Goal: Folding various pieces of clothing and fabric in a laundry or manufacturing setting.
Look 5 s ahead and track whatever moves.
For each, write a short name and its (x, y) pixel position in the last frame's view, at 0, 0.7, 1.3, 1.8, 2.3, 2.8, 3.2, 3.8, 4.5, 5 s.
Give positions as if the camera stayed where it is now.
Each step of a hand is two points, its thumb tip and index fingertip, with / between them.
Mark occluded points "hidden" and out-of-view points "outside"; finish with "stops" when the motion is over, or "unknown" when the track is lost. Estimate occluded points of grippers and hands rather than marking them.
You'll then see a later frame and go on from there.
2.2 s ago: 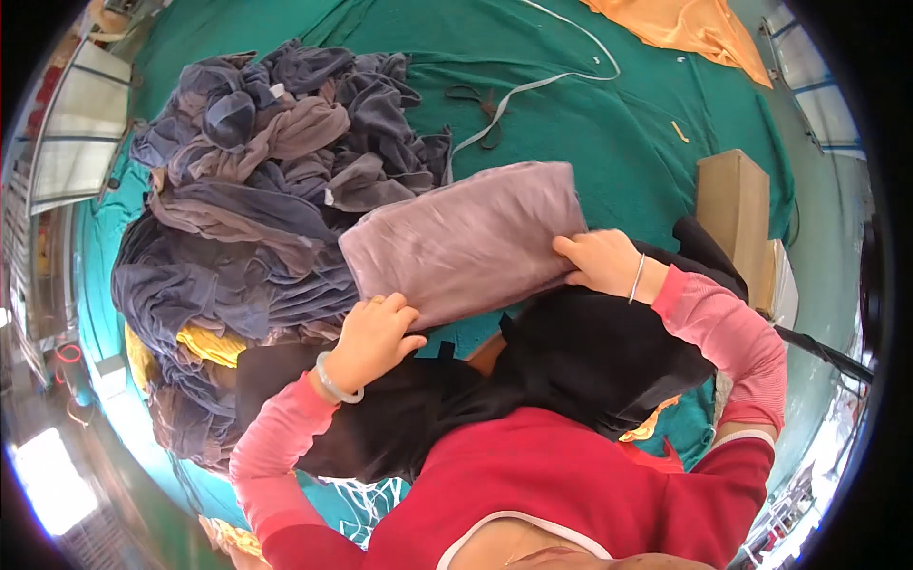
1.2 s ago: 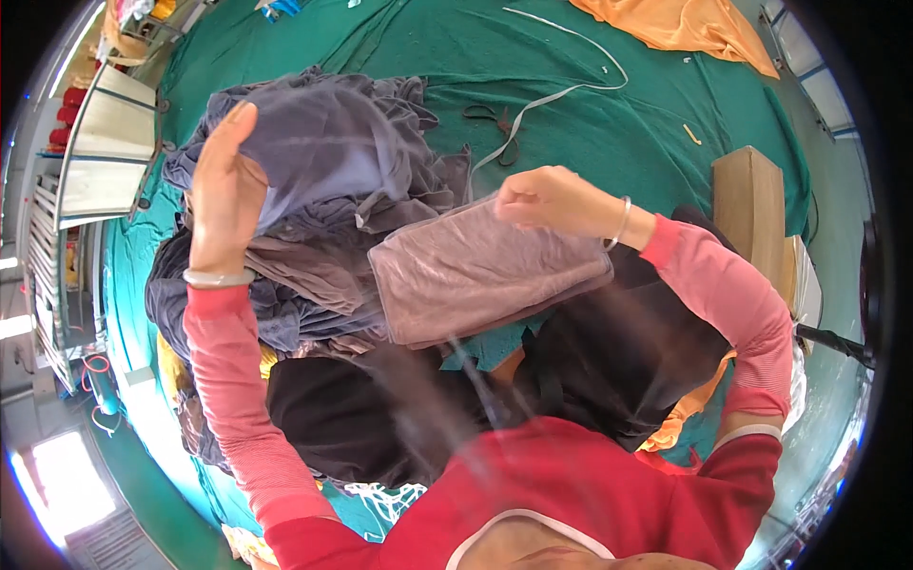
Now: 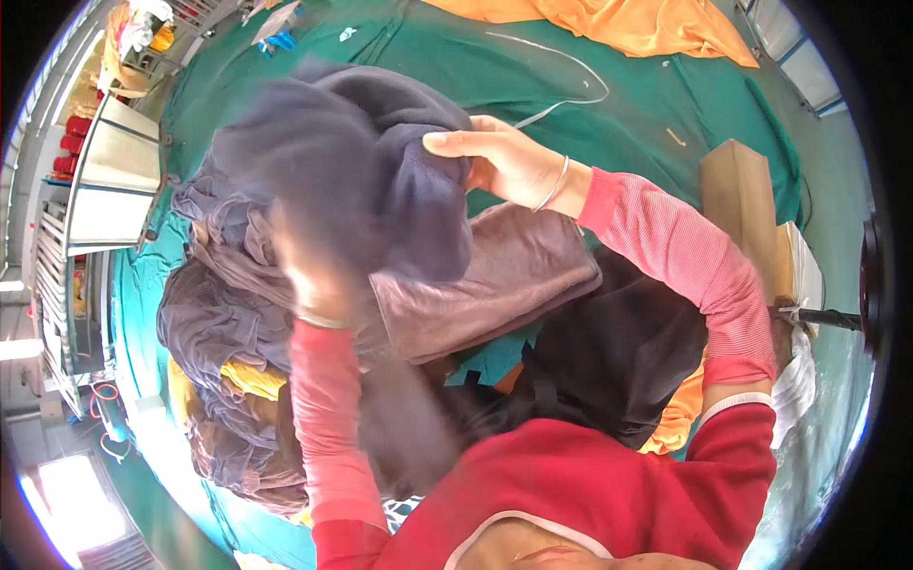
blue-gray towel: (364, 171) (431, 154) (440, 169) (439, 140) (444, 291) (459, 273) (455, 247) (467, 280) stops
blue-gray towel: hidden hidden hidden hidden hidden hidden hidden hidden (299, 176) (379, 182)
left hand: (296, 208)/(276, 172) (251, 173)/(269, 155) (267, 177)/(259, 153) (266, 195)/(258, 186) (347, 448)/(338, 448) (458, 375)/(458, 304) (448, 312)/(464, 259) (320, 252)/(319, 234) (233, 167)/(283, 137) (293, 180)/(314, 162)
right hand: (433, 146)/(416, 152) (616, 40)/(568, 18) (603, 83)/(562, 85) (644, 58)/(630, 38) (675, 310)/(647, 267) (537, 306)/(510, 253) (537, 275)/(515, 221) (544, 309)/(512, 270) (425, 244)/(411, 177) (461, 91)/(438, 101)

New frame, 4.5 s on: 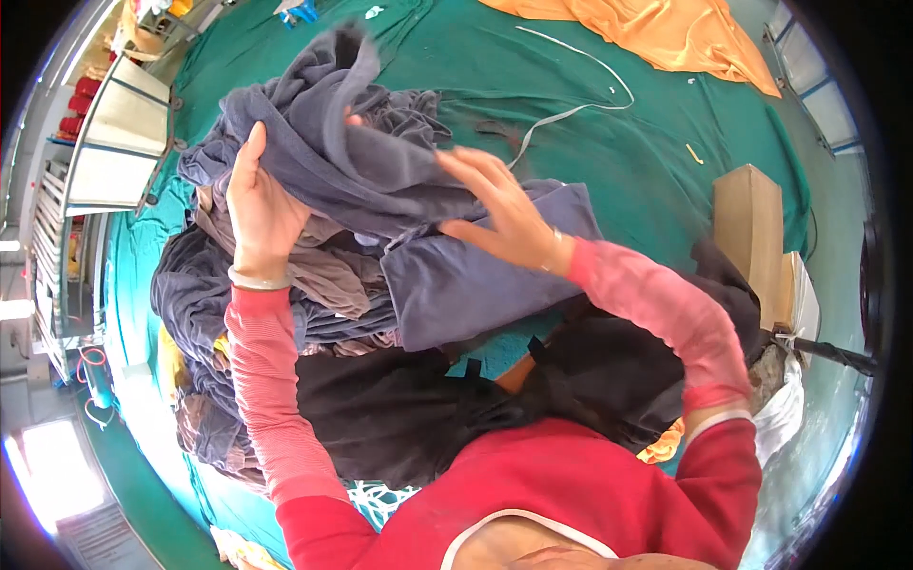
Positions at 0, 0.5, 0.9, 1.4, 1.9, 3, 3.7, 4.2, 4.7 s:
blue-gray towel: (335, 142) (426, 160) (484, 161) (510, 153) (506, 233) (480, 255) (511, 261) stops
mauve towel: (325, 278) (325, 278) (325, 278) (325, 278) (325, 278) (273, 258) (421, 86) (392, 97) (496, 148)
left hand: (261, 125)/(319, 100) (322, 148)/(346, 131) (312, 192)/(320, 165) (235, 173)/(254, 153) (281, 378)/(278, 366) (311, 273)/(310, 262) (370, 76)/(410, 51) (291, 114)/(343, 85) (373, 165)/(430, 167)
right hand: (452, 231)/(449, 160) (520, 79)/(492, 86) (619, 103)/(619, 100) (681, 83)/(660, 62) (758, 221)/(742, 224) (591, 253)/(586, 239) (466, 194)/(474, 123) (507, 125)/(496, 113) (578, 66)/(574, 67)

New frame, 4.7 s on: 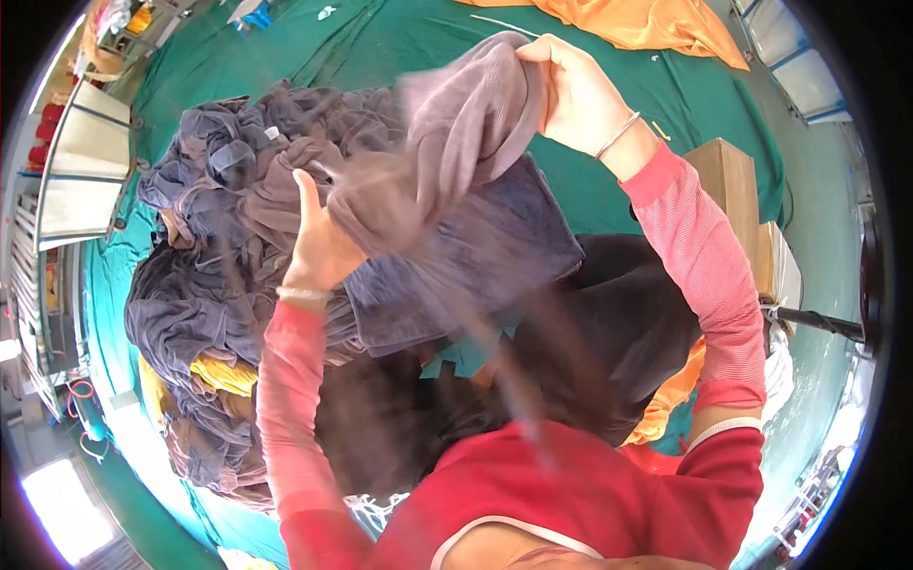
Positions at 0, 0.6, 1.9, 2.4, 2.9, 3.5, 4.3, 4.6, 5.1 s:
mauve towel: (442, 142) (413, 137) (450, 230) (459, 260) stops
mauve towel: (282, 197) (282, 197) (282, 197) (282, 197) (294, 195) (418, 144) (457, 131) (461, 104) (449, 89)
left hand: (316, 176)/(377, 169) (232, 164)/(235, 154) (347, 290)/(328, 246) (313, 300)/(316, 277) (284, 214)/(282, 223) (390, 224)/(384, 167) (357, 172)/(377, 138) (283, 139)/(292, 126) (238, 129)/(255, 121)
right hand: (522, 48)/(517, 50) (592, 24)/(581, 25) (567, 221)/(565, 189) (575, 237)/(560, 216) (561, 224)/(550, 208) (487, 143)/(469, 111) (537, 71)/(514, 74) (578, 30)/(558, 28) (615, 25)/(602, 11)

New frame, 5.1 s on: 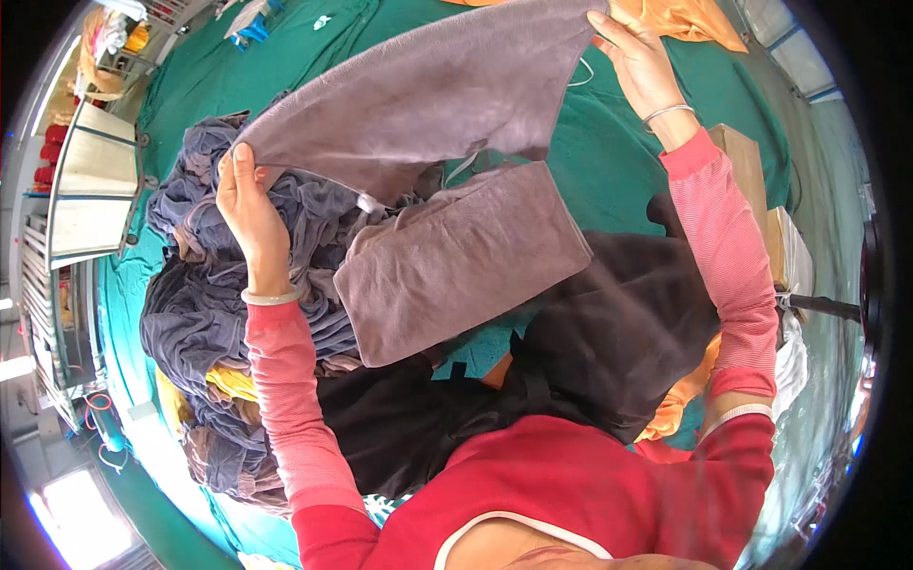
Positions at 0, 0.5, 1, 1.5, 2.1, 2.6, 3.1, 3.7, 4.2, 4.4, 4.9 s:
mauve towel: (428, 100) (478, 268) (462, 221) (463, 259) stops
gray towel: hidden hidden hidden hidden (326, 228) (373, 226) (429, 140) (382, 115) (417, 105) (430, 132) (466, 220)
left hand: (236, 152)/(252, 144) (295, 406)/(306, 402) (375, 284)/(351, 239) (320, 318)/(325, 310) (304, 223)/(312, 219) (265, 244)/(354, 176) (330, 130)/(392, 115) (185, 139)/(214, 127) (217, 172)/(224, 143) (223, 277)/(232, 258) (363, 270)/(345, 238)
right hand: (594, 16)/(579, 3) (713, 241)/(690, 239) (566, 169)/(555, 156) (575, 239)/(577, 229) (538, 173)/(548, 179) (447, 191)/(431, 158) (461, 73)/(424, 91) (567, 30)/(544, 13) (608, 25)/outside (697, 84)/(676, 39) (588, 148)/(574, 141)

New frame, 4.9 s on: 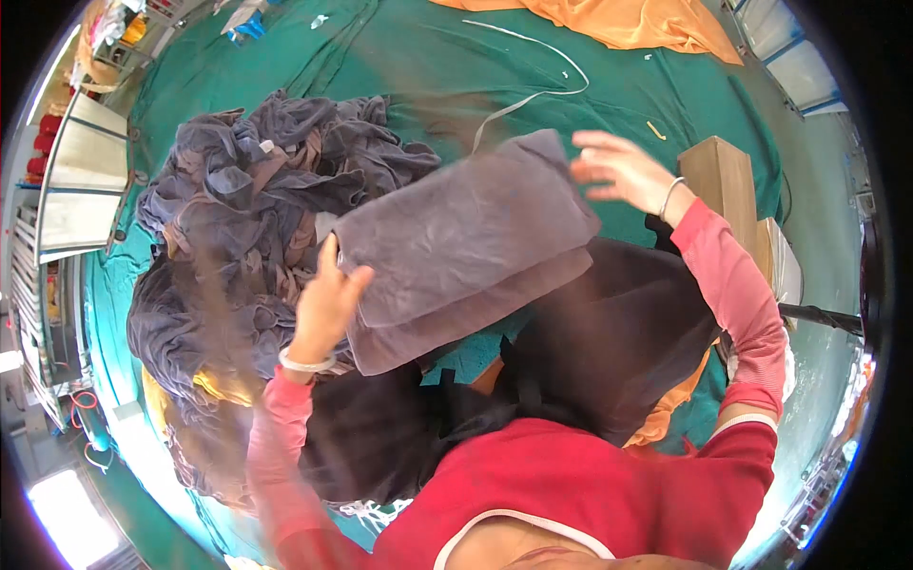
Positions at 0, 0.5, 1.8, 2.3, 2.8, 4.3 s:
gray towel: (464, 228) (444, 260) (437, 283) stops
blue-gray towel: hidden hidden (236, 267) (249, 216) (255, 256) (367, 147)
left hand: (357, 275)/(339, 242) (339, 350)/(345, 315) (166, 269)/(167, 263) (151, 220)/(156, 216) (171, 254)/(177, 236) (225, 206)/(219, 184)
right hand: (588, 160)/(574, 152) (583, 256)/(569, 238) (509, 194)/(504, 185) (267, 163)/(265, 160) (246, 202)/(228, 195) (534, 27)/(513, 27)

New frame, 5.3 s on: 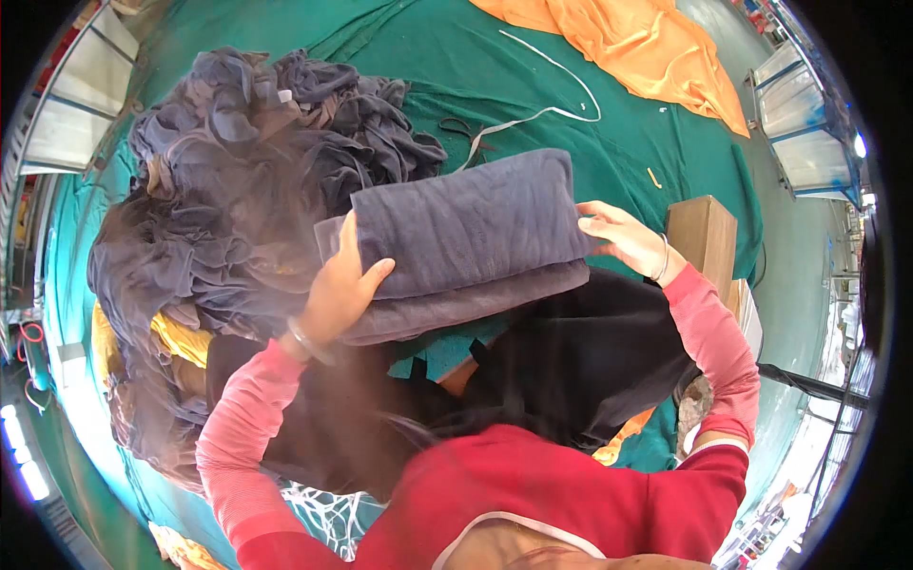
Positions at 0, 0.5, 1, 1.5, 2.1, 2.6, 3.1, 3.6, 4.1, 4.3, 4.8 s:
blue-gray towel: (464, 225) (454, 275) (471, 277) (471, 277) (471, 277) (471, 277) (471, 277) (471, 277) (471, 277) (471, 277) hidden
blue-gray towel: hidden hidden (344, 167) (330, 181) (407, 175) (476, 133) (488, 99) (532, 113) (495, 108) (491, 108) (530, 236)
left hand: (379, 257)/(351, 209) (331, 315)/(313, 309) (365, 226)/(346, 187) (313, 186)/(302, 178) (348, 200)/(462, 128) (331, 134)/(382, 118) (365, 108)/(371, 37) (469, 119)/(437, 31) (326, 64)/(321, 16) (294, 80)/(291, 27) (262, 395)/(258, 387)
right hand: (586, 219)/(572, 208) (574, 283)/(559, 258) (546, 294)/(509, 218) (523, 251)/(514, 226) (478, 183)/(470, 168) (569, 85)/(547, 74) (591, 103)/(584, 68) (612, 76)/(601, 56) (651, 94)/(633, 87) (667, 90)/(649, 83) (743, 281)/(722, 268)

